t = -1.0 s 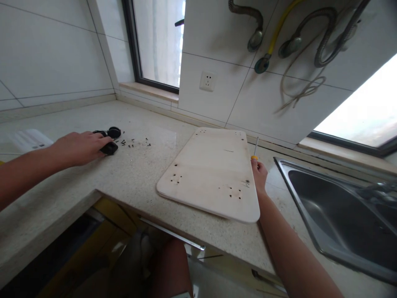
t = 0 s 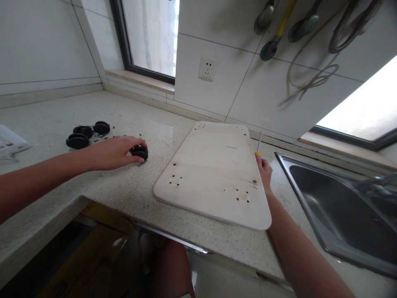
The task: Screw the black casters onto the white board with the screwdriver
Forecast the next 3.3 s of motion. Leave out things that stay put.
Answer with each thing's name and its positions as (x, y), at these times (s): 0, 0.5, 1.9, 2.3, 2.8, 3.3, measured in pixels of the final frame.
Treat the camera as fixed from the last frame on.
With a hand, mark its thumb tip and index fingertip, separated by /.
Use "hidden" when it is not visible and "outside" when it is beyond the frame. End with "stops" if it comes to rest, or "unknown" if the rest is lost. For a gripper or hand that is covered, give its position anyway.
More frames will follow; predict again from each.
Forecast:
white board: (216, 167) (216, 167) (224, 173) (246, 171) (241, 168) (243, 171)
yellow and black screwdriver: (258, 154) (257, 155) (298, 246) (347, 212) (323, 208) (327, 216)
black caster: (140, 153) (112, 147) (106, 150) stops
left hand: (144, 156)/(145, 150) (120, 150)/(120, 140) (225, 231)/(256, 212) (244, 257)/(251, 215) (195, 153)/(188, 145) (193, 138)/(185, 130)
right hand: (253, 155)/(253, 156) (252, 154)/(252, 156) (279, 227)/(272, 221) (322, 199)/(319, 197) (307, 198)/(304, 195) (308, 202)/(303, 197)

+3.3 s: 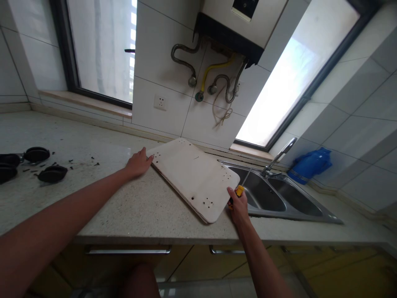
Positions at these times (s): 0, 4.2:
white board: (194, 175) (151, 179)
black caster: (53, 174) (135, 143)
left hand: (152, 155)/(144, 148) (140, 151)/(136, 142)

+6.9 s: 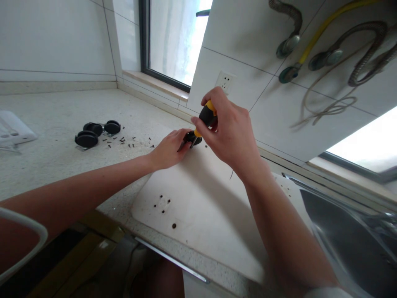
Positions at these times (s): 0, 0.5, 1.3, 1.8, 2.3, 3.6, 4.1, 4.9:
yellow and black screwdriver: (200, 128) (201, 129) (199, 129) (204, 129) (204, 128) (208, 128) (209, 127) (212, 127)
left hand: (189, 143)/(193, 137) (185, 144)/(198, 136) (123, 145)/(129, 147) (124, 142)/(128, 144) (130, 144)/(126, 149) (188, 147)/(194, 147) (188, 146)/(190, 146) (193, 129)/(196, 131)
right hand: (197, 121)/(200, 109) (195, 111)/(202, 113) (194, 112)/(200, 114) (203, 108)/(207, 110) (204, 109)/(207, 110) (207, 106)/(211, 108) (208, 104)/(212, 106) (216, 102)/(220, 104)

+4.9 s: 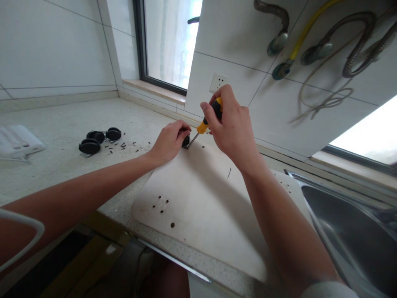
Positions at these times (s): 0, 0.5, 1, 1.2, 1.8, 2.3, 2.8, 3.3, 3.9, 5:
yellow and black screwdriver: (203, 127) (225, 113) (224, 116) (223, 117) (221, 121) (235, 110) (218, 118) (209, 123) (207, 124) (203, 128)
small dark screw: hidden (189, 130) (188, 128) (187, 127) (186, 128) (193, 116) (192, 139) (189, 145) stops
left hand: (188, 131)/(191, 133) (185, 129)/(189, 128) (184, 128)/(186, 127) (184, 128)/(185, 127) (184, 128)/(184, 127) (189, 139)/(189, 131) (183, 146)/(190, 130) stops
right hand: (204, 104)/(209, 106) (245, 88)/(248, 96) (242, 98)/(243, 104) (240, 100)/(242, 107) (235, 106)/(237, 114) (260, 91)/(260, 100) (232, 87)/(237, 93) (216, 99)/(222, 102) (212, 102)/(218, 104) (204, 100)/(211, 110)

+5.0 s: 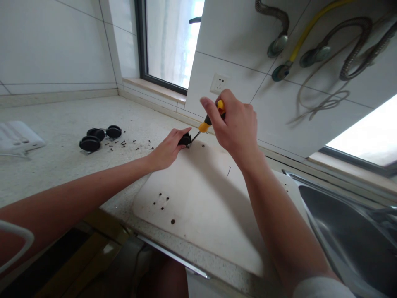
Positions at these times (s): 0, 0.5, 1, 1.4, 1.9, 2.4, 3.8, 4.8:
right hand: (207, 99)/(213, 109) (202, 104)/(203, 100) (203, 107)/(202, 95) (205, 100)/(206, 102) (201, 102)/(210, 102) (207, 103)/(207, 102) (205, 104)/(198, 96) (198, 103)/(201, 101)

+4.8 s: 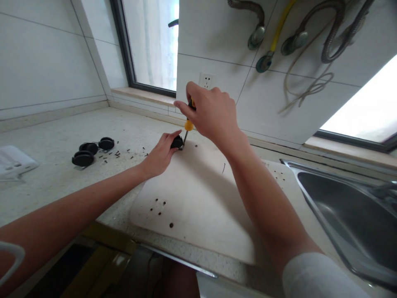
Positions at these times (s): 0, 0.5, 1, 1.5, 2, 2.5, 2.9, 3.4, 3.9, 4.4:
yellow and black screwdriver: (189, 125) (186, 126) (186, 125) (183, 125) (183, 124) (180, 125) (179, 124) (184, 124) (183, 126) (180, 127)
right hand: (179, 105)/(183, 103) (181, 109)/(179, 106) (178, 106)/(188, 104) (176, 114)/(175, 107) (175, 103)/(183, 104) (171, 110)/(171, 105) (170, 111)/(171, 107) (176, 103)/(185, 105) (171, 105)/(176, 106) (171, 115)/(172, 109)

